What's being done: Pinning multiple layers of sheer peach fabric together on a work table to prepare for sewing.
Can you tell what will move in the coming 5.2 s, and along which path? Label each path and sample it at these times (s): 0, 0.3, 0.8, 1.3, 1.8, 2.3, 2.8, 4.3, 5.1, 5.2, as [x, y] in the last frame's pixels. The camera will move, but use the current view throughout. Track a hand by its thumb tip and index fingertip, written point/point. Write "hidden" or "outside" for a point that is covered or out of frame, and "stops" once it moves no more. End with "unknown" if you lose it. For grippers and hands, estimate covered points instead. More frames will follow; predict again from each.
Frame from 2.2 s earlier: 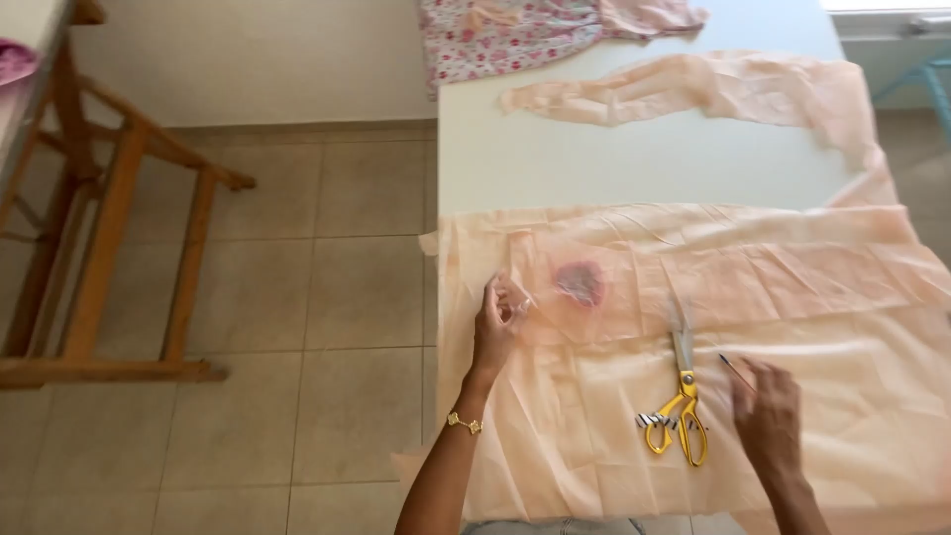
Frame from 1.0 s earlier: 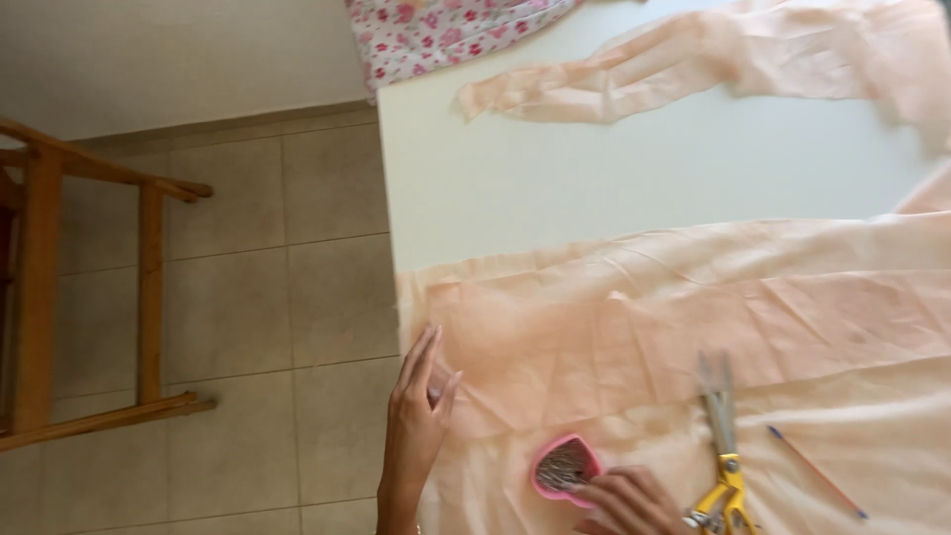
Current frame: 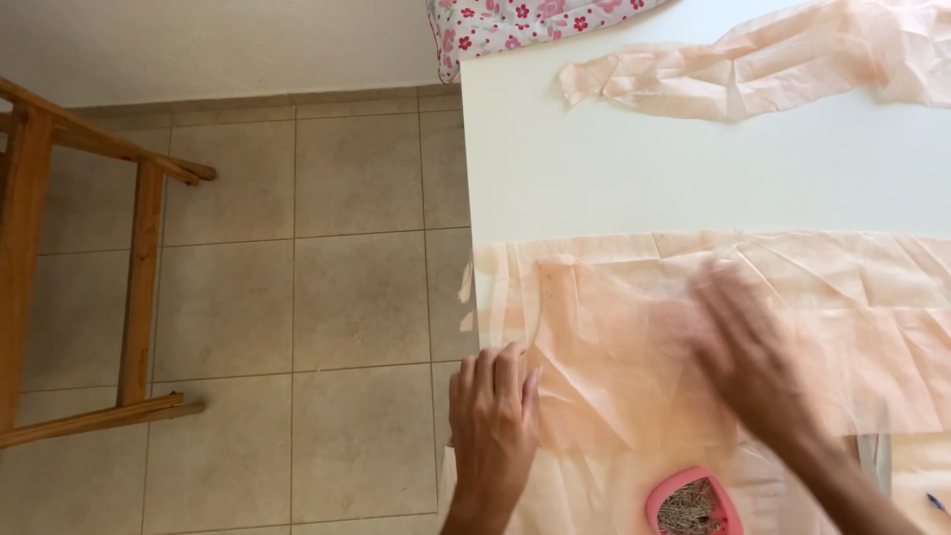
long shaped peach fabric pattern piece: [728, 372] [745, 360] [735, 360] stops
metal straight pin: hidden hidden hidden hidden hidden hidden [697, 511] [630, 362] [572, 273] [556, 265]
left hand: [537, 375]/[524, 349] [552, 391]/[548, 364] [557, 370]/[531, 330] [525, 374]/[495, 312] outside/[517, 531] [490, 489]/[509, 482] outside [592, 387]/[598, 363] [569, 333]/[554, 262] [569, 331]/[552, 253]
right hand: [692, 344]/[696, 282] [608, 310]/[614, 262] [654, 417]/[654, 413] [702, 524]/[706, 498] [700, 515]/[704, 515] [700, 524]/[698, 509] [714, 534]/[709, 521] [643, 366]/[645, 360] [576, 274]/[581, 275] [556, 263]/[562, 269]

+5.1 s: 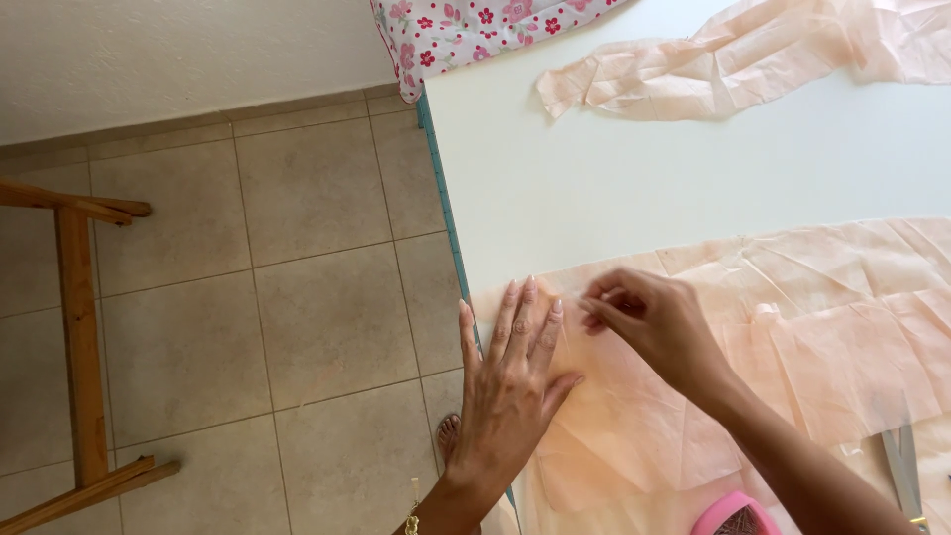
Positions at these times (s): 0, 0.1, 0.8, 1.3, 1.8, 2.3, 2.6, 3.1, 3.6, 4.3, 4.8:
metal straight pin: [576, 305] [558, 298] [553, 295] [553, 288] [543, 289] stops
left hand: [584, 373]/[560, 300] [584, 371]/[558, 294] [544, 304]/[526, 299] [537, 295]/[532, 297] [543, 291]/[538, 294] [546, 293]/[535, 287] [538, 291]/[529, 270] [558, 360]/[584, 311] [578, 373]/[583, 310] stops
right hand: [582, 308]/[587, 307] [559, 298]/[566, 304] [560, 299]/[565, 300] [566, 296]/[568, 297] [557, 294]/[562, 287] [567, 294]/[568, 288] [562, 294]/[566, 290] [739, 408]/[755, 388] outside/[753, 533] outside outside

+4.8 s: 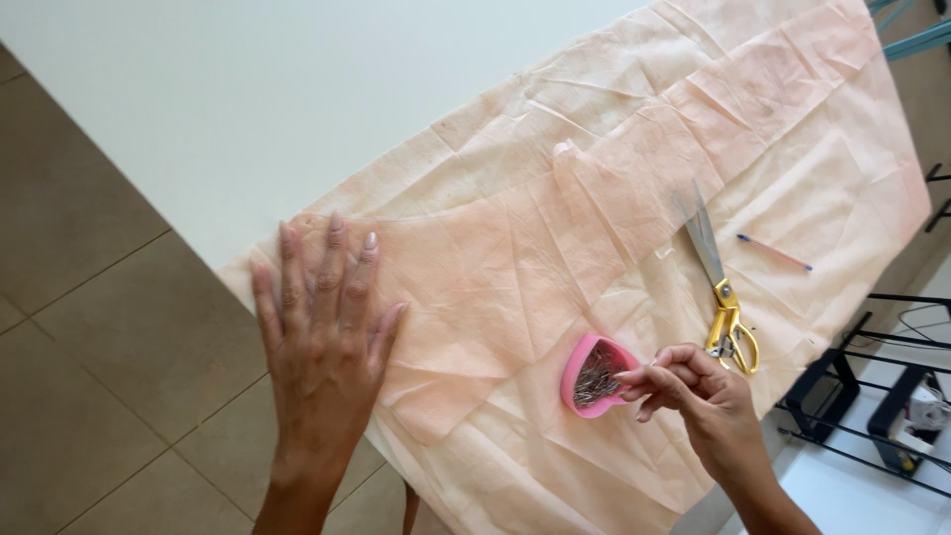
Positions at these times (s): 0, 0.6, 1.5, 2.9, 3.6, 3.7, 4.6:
metal straight pin: [612, 380] [408, 231] [389, 219] hidden hidden hidden hidden
left hand: [404, 303]/[370, 235] [406, 302]/[365, 234] [404, 298]/[359, 234] [380, 228]/[319, 235] [377, 224]/[318, 234] [373, 224]/[318, 234] [356, 219]/[315, 228]
right hand: [653, 373]/[653, 377] [421, 239]/[419, 230] [402, 226]/[396, 219] [625, 390]/[622, 383] [603, 394]/[607, 387] [616, 391]/[617, 386] [628, 403]/[627, 389]

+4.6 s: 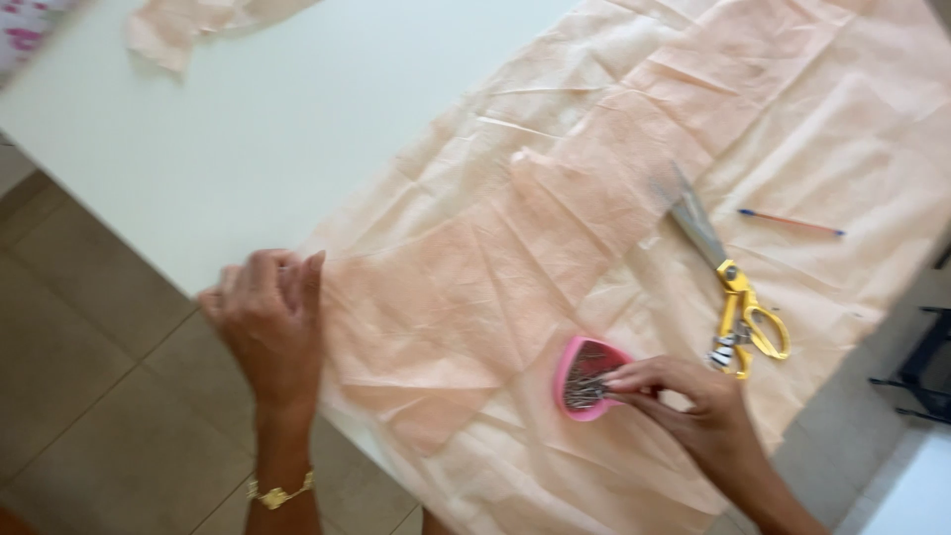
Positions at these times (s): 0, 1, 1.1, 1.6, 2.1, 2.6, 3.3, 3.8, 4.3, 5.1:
metal straight pin: [599, 388] [357, 263] [356, 262] [361, 261] [361, 261] [362, 262] [355, 254] stops
left hand: [326, 257]/[297, 269] [341, 223]/[321, 260] [338, 222]/[321, 253] [334, 253]/[330, 262] [339, 253]/[337, 268] [339, 255]/[335, 274] [284, 264]/[293, 253] [410, 358]/[401, 275] [421, 371]/[406, 275] [424, 369]/[407, 273]
right hand: [617, 402]/[615, 389] [374, 263]/[374, 257] [372, 262]/[379, 256] [382, 264]/[384, 260] [380, 265]/[382, 262] [382, 263]/[385, 260] [418, 261]/[415, 248] [606, 402]/[614, 387] [592, 388]/[597, 393] [605, 401]/[608, 388]

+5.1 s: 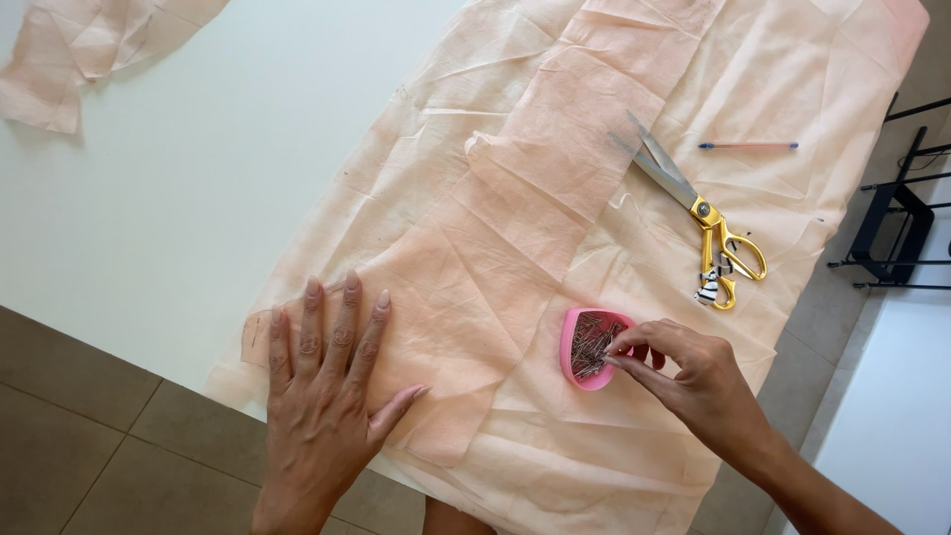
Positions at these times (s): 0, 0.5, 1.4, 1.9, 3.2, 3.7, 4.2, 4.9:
metal straight pin: [602, 358] [596, 363] [361, 399] [355, 400] hidden [359, 400] [363, 393] [360, 408]
left hand: [428, 385]/[386, 295] [430, 388]/[380, 295] [380, 456]/[360, 408] [367, 472]/[354, 427] [375, 491]/[360, 435] [376, 488]/[360, 426] [376, 487]/[362, 430] [372, 496]/[358, 431]
right hand: [612, 367]/[612, 354] [616, 362]/[621, 346] [375, 391]/[372, 391] [373, 383]/[371, 397] [386, 365]/[359, 364] [366, 396]/[368, 391] [375, 384]/[370, 386] [415, 301]/[371, 263]

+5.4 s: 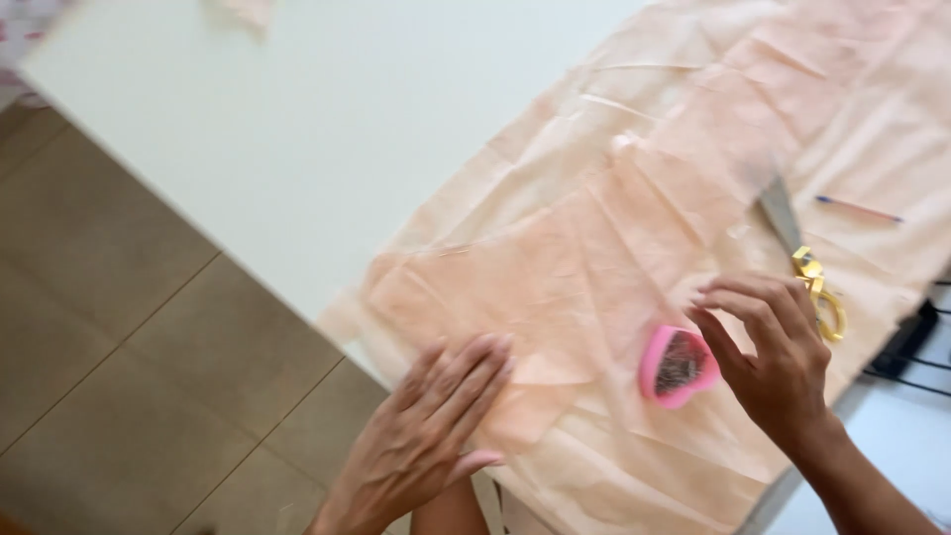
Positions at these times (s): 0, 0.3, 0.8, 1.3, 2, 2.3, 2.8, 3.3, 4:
metal straight pin: hidden hidden hidden hidden hidden hidden [679, 352] [502, 340] [455, 424]
left hand: [514, 462]/[512, 360] [523, 493]/[522, 400] [557, 484]/[519, 413] [572, 482]/[527, 419] [573, 460]/[522, 416] [543, 425]/[524, 409] [551, 404]/[508, 400] [564, 404]/[494, 413] [562, 405]/[492, 431]
right hand: [693, 302]/[702, 301] [683, 384]/[692, 363] [674, 362]/[687, 361] [700, 354]/[708, 349] [691, 359]/[691, 355] [685, 336]/[690, 333] [704, 344]/[688, 344] [515, 333]/[501, 336] [461, 424]/[450, 413]

